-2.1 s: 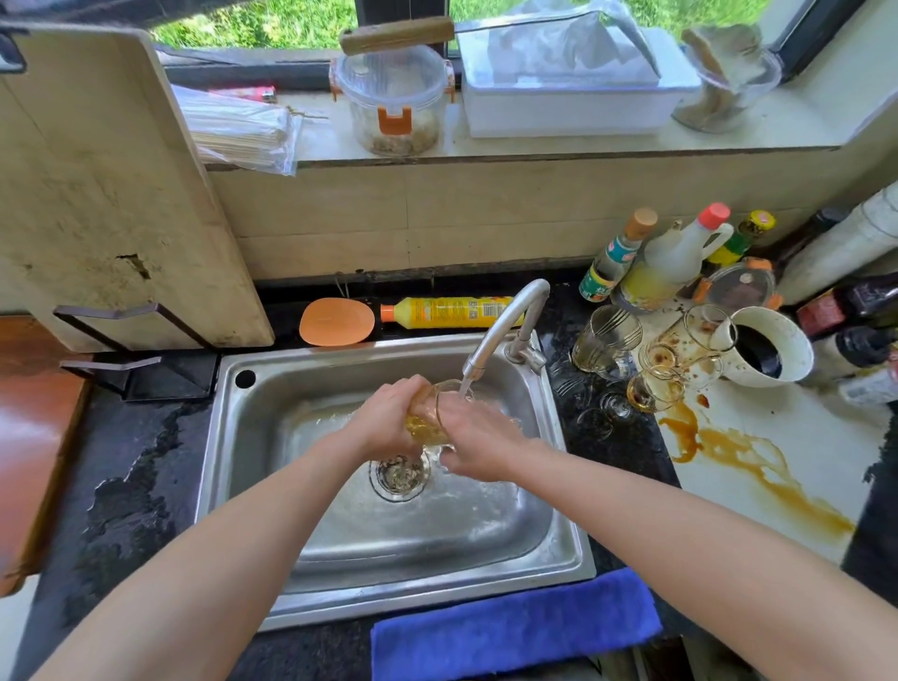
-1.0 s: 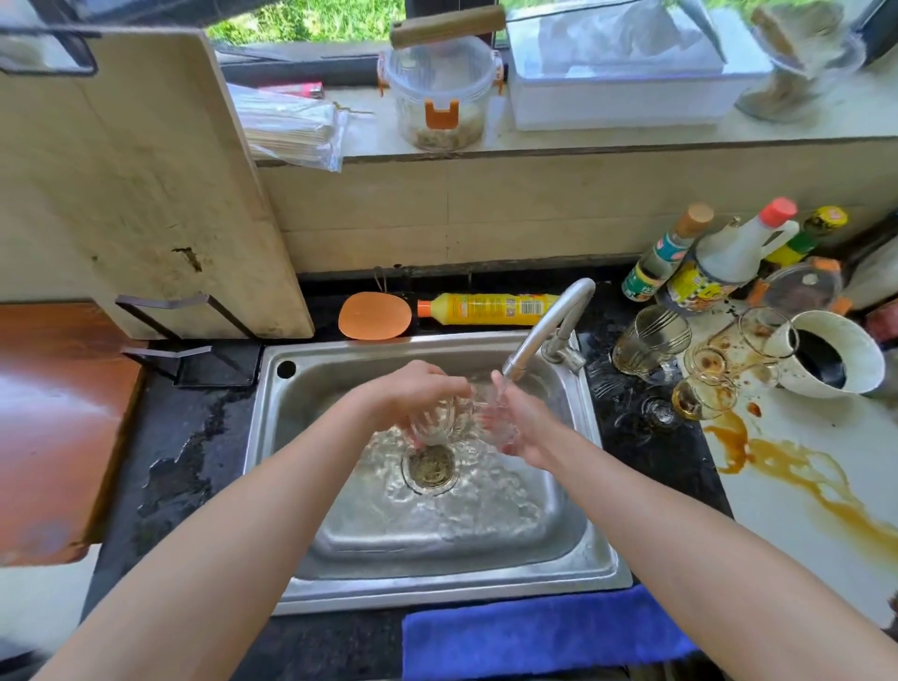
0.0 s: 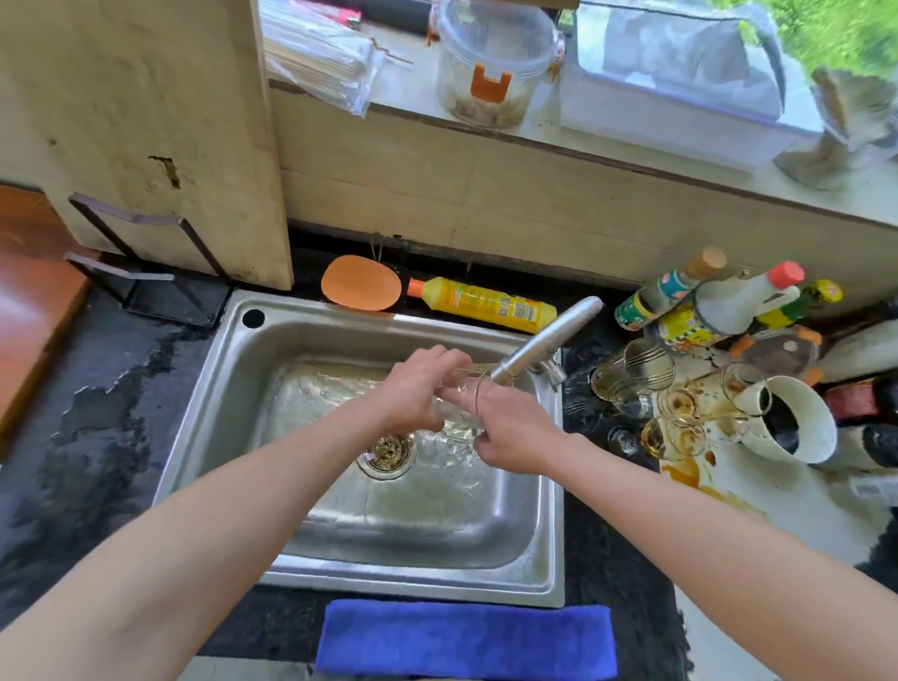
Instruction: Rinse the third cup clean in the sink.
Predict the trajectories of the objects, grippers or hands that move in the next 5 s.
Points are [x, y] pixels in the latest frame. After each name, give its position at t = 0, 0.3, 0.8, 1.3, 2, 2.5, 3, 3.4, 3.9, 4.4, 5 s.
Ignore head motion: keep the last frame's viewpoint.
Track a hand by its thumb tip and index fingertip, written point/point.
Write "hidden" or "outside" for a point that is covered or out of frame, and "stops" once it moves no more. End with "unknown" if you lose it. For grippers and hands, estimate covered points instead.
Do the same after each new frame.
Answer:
clear glass mug with handle: [460, 397] [455, 383] [462, 397] [455, 386] [459, 399] [455, 398] [457, 390] [448, 394] [450, 398] [449, 394] [440, 400]
left hand: [439, 419]/[467, 364] [440, 409]/[456, 351] [421, 392]/[446, 357] [404, 379]/[434, 362] [409, 375]/[441, 370] [412, 372]/[443, 369] [441, 426]/[432, 360] [422, 427]/[431, 365] [418, 422]/[442, 368] [431, 422]/[436, 361] [403, 423]/[428, 361]
right hand: [480, 432]/[437, 387] [440, 411]/[432, 404] [460, 361]/[446, 379] [428, 446]/[419, 393] [441, 443]/[433, 399] [435, 440]/[436, 420] [438, 410]/[425, 408] [446, 442]/[427, 411] [456, 449]/[419, 403] [442, 428]/[429, 417] [458, 443]/[434, 406]

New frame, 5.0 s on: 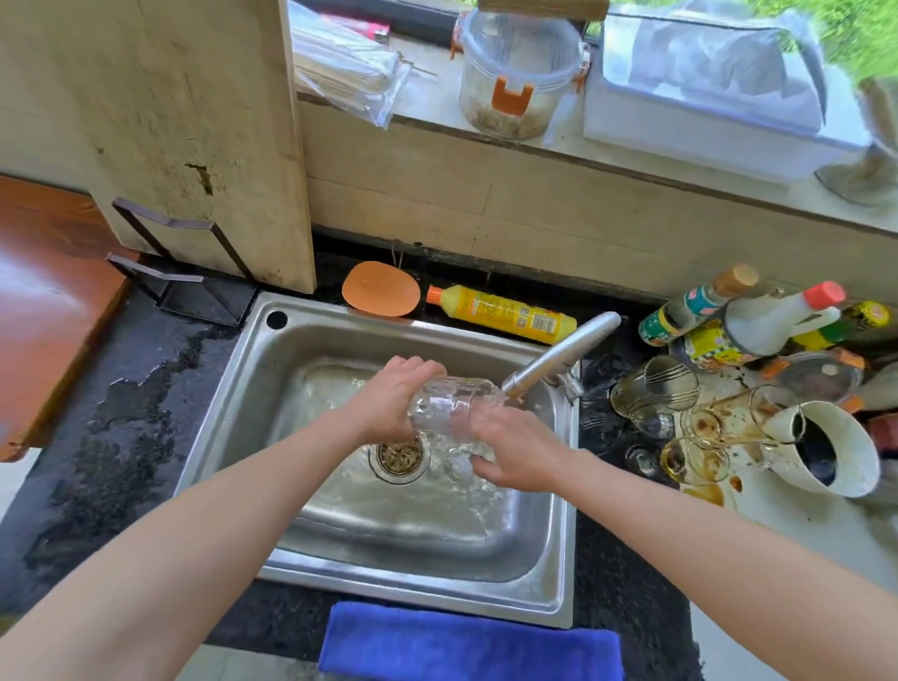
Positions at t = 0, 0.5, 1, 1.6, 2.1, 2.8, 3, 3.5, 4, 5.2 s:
clear glass mug with handle: [452, 409] [459, 398] [460, 416] [446, 414] [463, 409] [482, 396] [502, 425] [507, 424] [508, 442] [479, 436]
left hand: [414, 430]/[442, 369] [439, 448]/[451, 366] [425, 434]/[453, 376] [415, 445]/[433, 380] [446, 452]/[442, 384] [492, 409]/[459, 393] [496, 381]/[492, 380] [504, 390]/[503, 368] [482, 376]/[489, 409] [452, 373]/[446, 411]
right hand: [468, 454]/[445, 415] [447, 423]/[443, 421] [452, 470]/[448, 426] [454, 466]/[424, 434] [482, 407]/[465, 400] [513, 391]/[499, 413] [536, 404]/[525, 423] [548, 399]/[532, 417] [516, 384]/[519, 407] [468, 375]/[475, 401]

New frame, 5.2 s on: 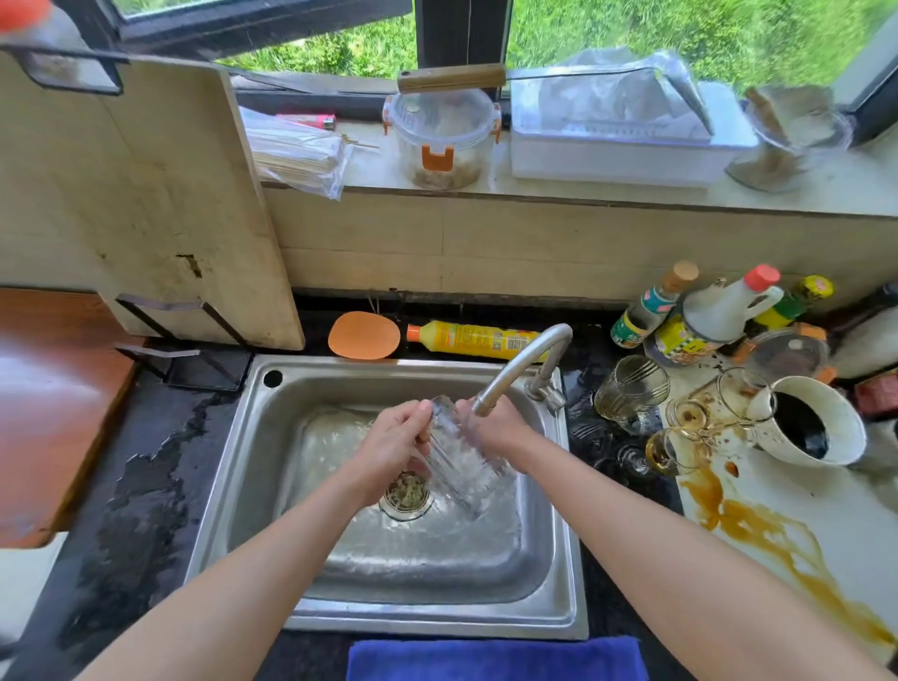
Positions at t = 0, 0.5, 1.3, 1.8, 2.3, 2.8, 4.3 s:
clear glass mug with handle: [462, 456] [477, 450] [455, 440] [453, 430] [501, 430] [490, 446] [430, 420]
left hand: [428, 402]/[427, 438] [453, 385]/[456, 415] [426, 432]/[439, 409] [413, 436]/[430, 396] [490, 403]/[478, 375] [481, 370]/[480, 388] [455, 470]/[425, 410]
right hand: [445, 402]/[455, 425] [499, 420]/[494, 436] [478, 429]/[458, 421] [486, 395]/[488, 404] [522, 422]/[506, 432] [519, 421]/[507, 440] [450, 377]/[439, 400]

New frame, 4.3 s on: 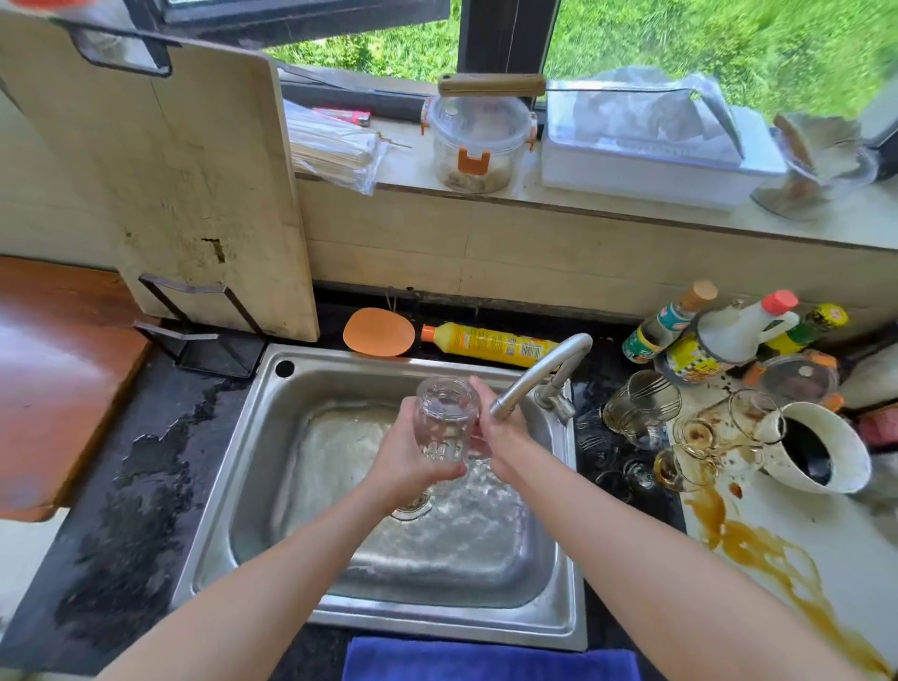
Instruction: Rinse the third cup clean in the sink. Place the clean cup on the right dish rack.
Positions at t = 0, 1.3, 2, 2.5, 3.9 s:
clear glass mug with handle: [445, 420] [512, 459] [451, 433] [574, 475] hidden
left hand: [468, 471]/[441, 409] [517, 395]/[520, 409] [423, 423]/[435, 430] [543, 450]/[536, 447] outside
right hand: [467, 378]/[454, 401] [510, 426]/[480, 458] [434, 431]/[466, 398] [547, 483]/[588, 433] unknown

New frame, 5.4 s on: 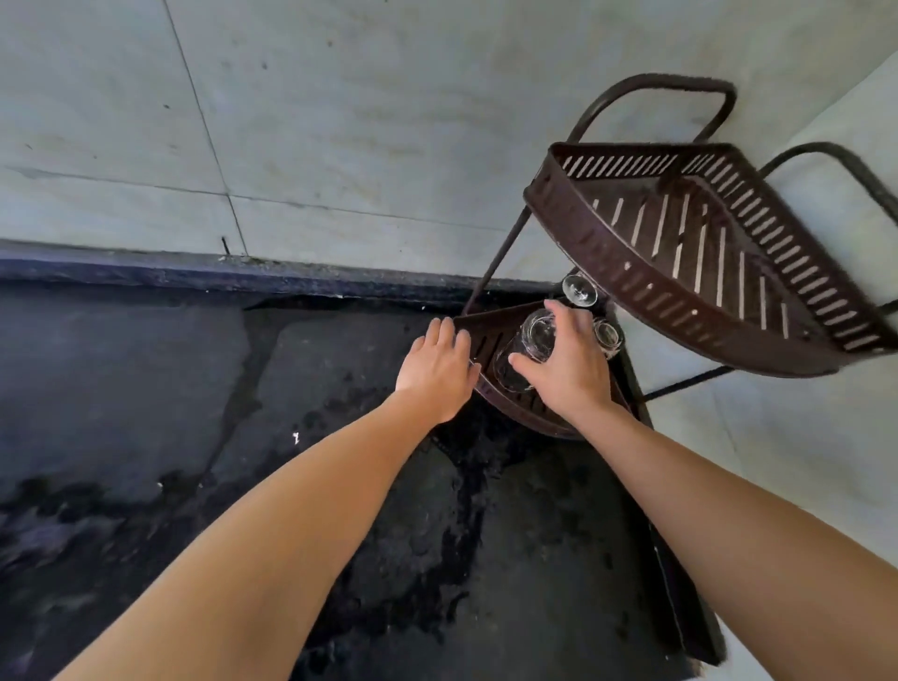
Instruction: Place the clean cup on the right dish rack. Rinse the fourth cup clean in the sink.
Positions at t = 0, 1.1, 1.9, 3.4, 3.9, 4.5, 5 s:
clear glass mug with handle: [530, 348] [551, 341] hidden hidden hidden hidden hidden
left hand: [476, 360]/[459, 332] [374, 424]/[350, 381] unknown
right hand: [511, 352]/[548, 301] [463, 400]/[467, 336] unknown

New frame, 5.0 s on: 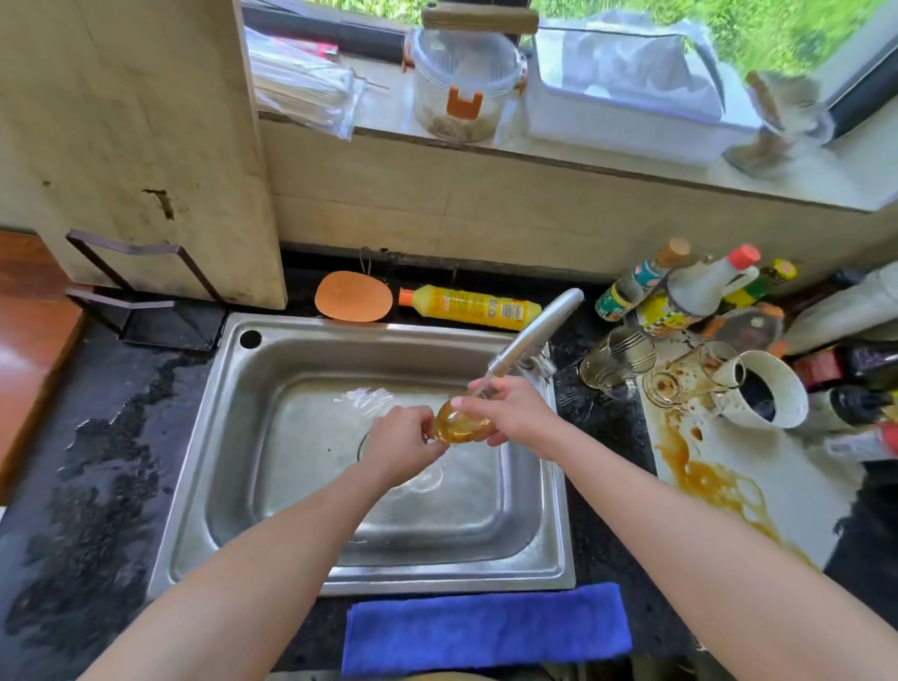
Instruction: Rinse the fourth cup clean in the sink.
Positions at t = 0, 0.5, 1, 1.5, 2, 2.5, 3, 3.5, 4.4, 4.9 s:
small stemmed wine glass: [460, 420] [465, 417] [466, 409] [454, 405] [474, 390] [463, 389] [466, 398] [457, 405] [462, 397] [468, 403]
left hand: [444, 441]/[427, 441] [454, 437]/[438, 427] [457, 429]/[442, 404] [429, 413]/[418, 386] [460, 415]/[456, 408] [439, 410]/[444, 400] [436, 416]/[444, 408] [425, 418]/[432, 411] [422, 416]/[430, 413] [441, 422]/[440, 419]
right hand: [453, 399]/[464, 392] [456, 394]/[468, 391] [464, 380]/[467, 390] [460, 367]/[452, 388] [498, 390]/[494, 398] [476, 405]/[452, 408] [474, 427]/[445, 405] [468, 437]/[437, 415] [455, 422]/[441, 400] [461, 427]/[441, 407]

